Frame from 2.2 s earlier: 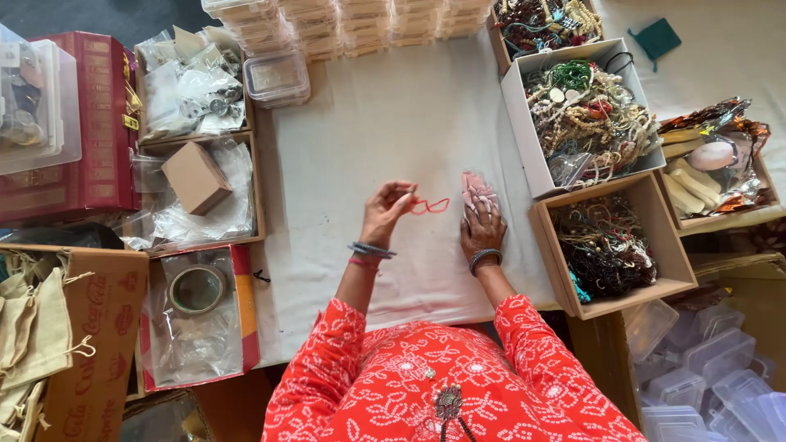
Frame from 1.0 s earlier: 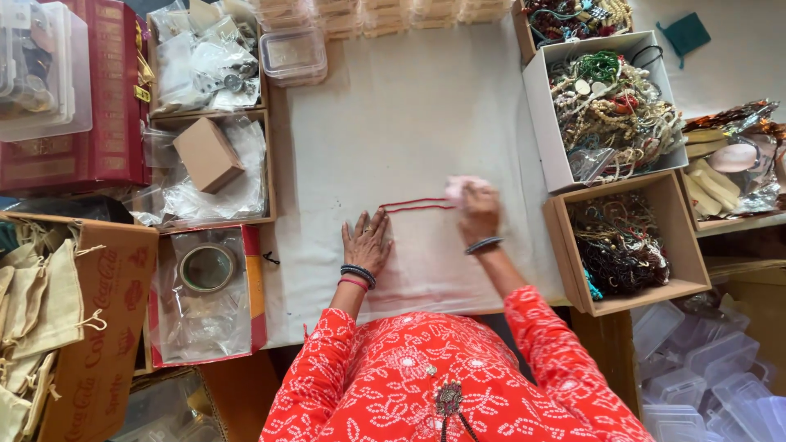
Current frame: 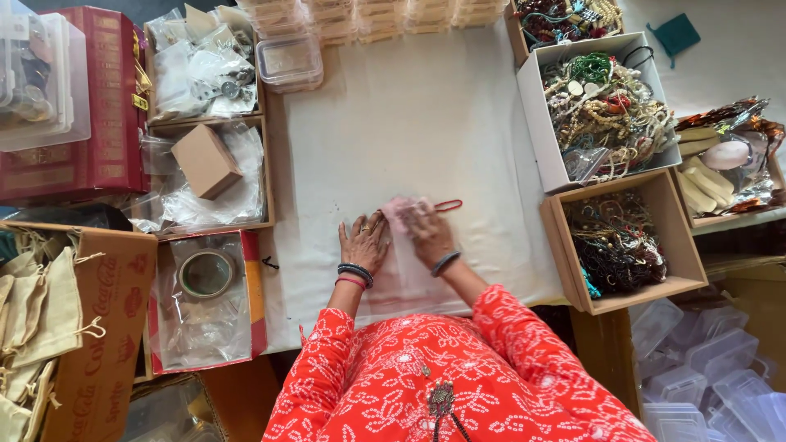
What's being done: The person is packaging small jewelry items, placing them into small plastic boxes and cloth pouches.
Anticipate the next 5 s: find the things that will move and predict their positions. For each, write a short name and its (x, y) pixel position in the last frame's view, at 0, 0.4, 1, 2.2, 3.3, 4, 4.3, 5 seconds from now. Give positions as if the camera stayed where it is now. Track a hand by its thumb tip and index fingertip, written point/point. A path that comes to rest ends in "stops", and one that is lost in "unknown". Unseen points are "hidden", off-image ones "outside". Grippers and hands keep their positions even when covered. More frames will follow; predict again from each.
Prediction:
red bead necklace: (442, 206) (426, 204) (448, 207) (422, 216) (417, 217) (439, 207) (440, 207) (420, 202)
pink wiping cloth: (403, 212) (495, 209) (498, 211) (458, 184) (438, 197) (488, 202) stops
left hand: (387, 243)/(382, 219) (400, 227)/(393, 217) (445, 201)/(444, 195) (405, 261)/(405, 237) (405, 259)/(404, 235) (428, 205)/(427, 203) (427, 209)/(430, 205) (404, 248)/(408, 233)
right hand: (415, 230)/(404, 213) (485, 235)/(492, 218) (491, 225)/(497, 212) (472, 183)/(469, 174) (452, 201)/(445, 192) (486, 219)/(489, 200) stops

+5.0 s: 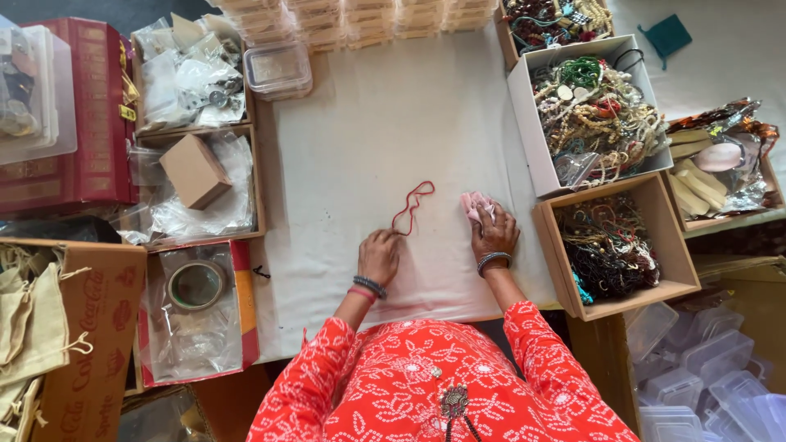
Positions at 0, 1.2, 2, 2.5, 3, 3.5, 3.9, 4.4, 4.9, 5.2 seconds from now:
red bead necklace: (411, 206) (415, 221) (423, 212) (419, 222) (404, 229) (403, 243) (405, 250) (394, 241) stops
pink wiping cloth: (476, 206) (459, 175) (392, 245) (478, 211) (487, 227) stops
left hand: (396, 253)/(399, 238) (397, 275)/(394, 250) (397, 274)/(394, 251) (393, 272)/(391, 247) (360, 251)/(360, 255) (394, 250)/(387, 222) (402, 242)/(404, 244) (358, 225)/(369, 211) (382, 225)/(398, 216) (369, 221)/(391, 211)
right hand: (474, 221)/(478, 204) (462, 184)/(455, 171) (411, 253)/(395, 245) (482, 230)/(479, 212) (403, 236)/(401, 231) (395, 240)/(398, 237) (413, 249)/(415, 243) (412, 240)/(414, 235) (403, 233)/(405, 226) (407, 236)/(406, 231)

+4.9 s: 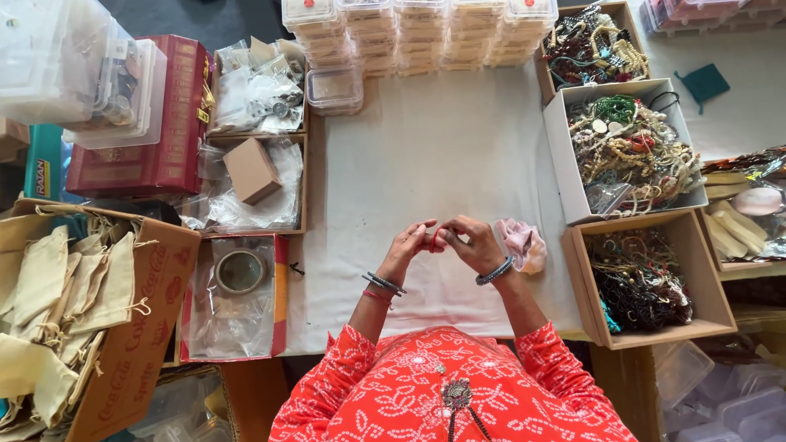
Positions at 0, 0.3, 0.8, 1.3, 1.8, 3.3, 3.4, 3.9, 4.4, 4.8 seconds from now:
red bead necklace: (432, 241) (434, 244) (432, 236) (427, 231) (430, 234) (428, 240) (429, 240) (431, 231) (438, 214) (442, 207)
left hand: (421, 226)/(435, 221) (410, 220)/(430, 213) (418, 224)/(422, 205) (414, 223)/(420, 205) (423, 228)/(429, 211) (430, 243)/(430, 226) (431, 243)/(430, 227) (434, 237)/(435, 216) (438, 218)/(433, 210) (436, 213)/(435, 209)
right hand: (440, 234)/(442, 229) (443, 240)/(442, 235) (438, 242)/(439, 236) (438, 247)/(435, 242) (442, 243)/(438, 235) (436, 246)/(432, 232) (436, 246)/(432, 233) (440, 241)/(436, 226) (445, 220)/(444, 213) (450, 209)/(451, 205)

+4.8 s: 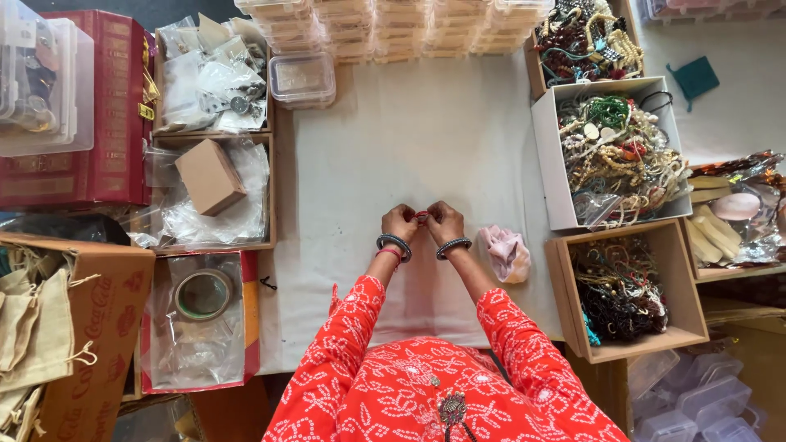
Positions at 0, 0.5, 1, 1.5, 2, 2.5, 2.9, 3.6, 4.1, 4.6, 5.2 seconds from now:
small clear plastic bag: hidden hidden hidden hidden hidden hidden (209, 357) (225, 337) (326, 274) (383, 268) (394, 261)
left hand: (415, 217)/(414, 213) (340, 267)/(341, 266) (165, 369)/(165, 359) outside (77, 397)/(80, 396) (157, 359)/(139, 354) (229, 365)/(214, 359) (211, 346)/(217, 345) (331, 275)/(332, 277) (383, 272)/(382, 271) (375, 268)/(370, 263)
right hand: (429, 214)/(430, 210) (429, 226)/(429, 219) (434, 232)/(435, 232) (442, 224)/(440, 222) (438, 217)/(439, 214) (440, 218)/(441, 215) (440, 218)/(440, 215) (435, 218)/(437, 216) (341, 291)/(342, 279) (391, 273)/(388, 273) (402, 262)/(404, 257)

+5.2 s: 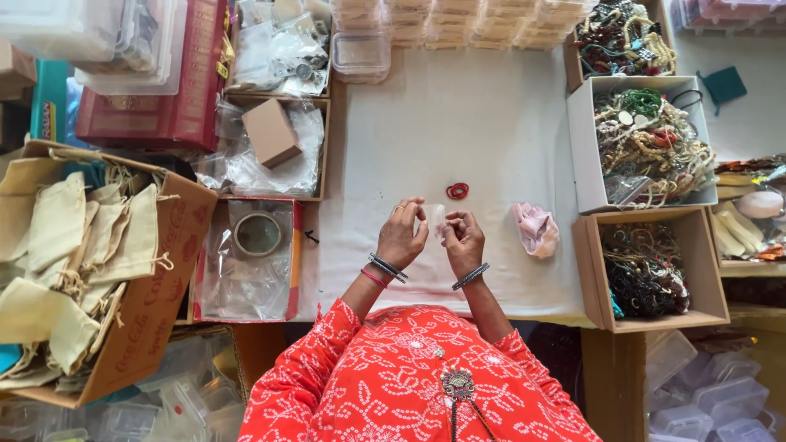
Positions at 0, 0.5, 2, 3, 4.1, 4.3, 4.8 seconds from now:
red bead necklace: (457, 190) (457, 190) (457, 190) (447, 195) (453, 205) (452, 212) (444, 214)
small clear plastic bag: (438, 222) (439, 223) (416, 216) (408, 215) (433, 211) (436, 213) (440, 218)
left hand: (423, 222)/(418, 218) (447, 241)/(441, 203) (430, 228)/(416, 201) (423, 225)/(406, 200) (448, 224)/(436, 192) (448, 228)/(438, 195) (450, 233)/(444, 201)
right hand: (446, 224)/(448, 219) (451, 225)/(442, 222) (477, 191)/(478, 189) (456, 190)/(459, 186) (462, 203)/(457, 199) (458, 210)/(454, 208) (450, 215)/(453, 207)

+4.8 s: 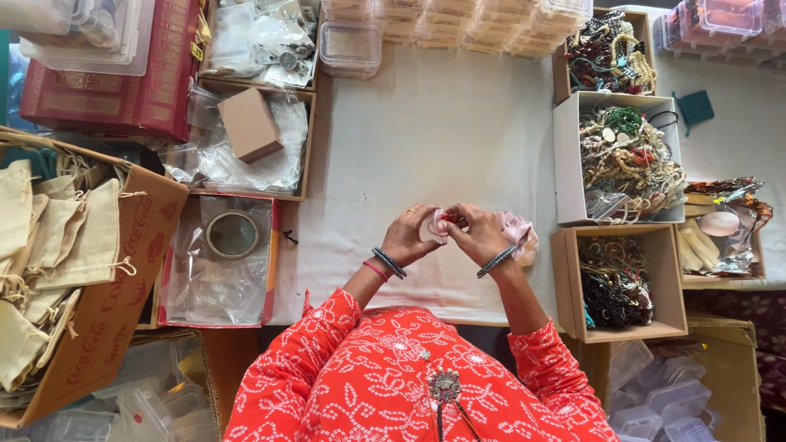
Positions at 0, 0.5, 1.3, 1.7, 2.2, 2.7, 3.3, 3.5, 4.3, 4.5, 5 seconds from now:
red bead necklace: (440, 223) (428, 224) (428, 239) (430, 213) (439, 197) stops
small clear plastic bag: (434, 226) (433, 222) (432, 232) (437, 209) (447, 198) stops
beige drawstring cloth pouches: (15, 207) (15, 207) (15, 207) (15, 207) (15, 207) outside outside outside outside outside outside
left hand: (443, 241)/(438, 208) (446, 239)/(435, 205) (429, 216)/(431, 220) (357, 224)/(352, 214) (168, 291)/(172, 284) (12, 243)/outside outside outside outside (103, 281)/(25, 237) outside
right hand: (444, 224)/(447, 216) (449, 216)/(452, 206) (442, 225)/(440, 226) (445, 209)/(442, 208) (457, 200)/(458, 200) stops

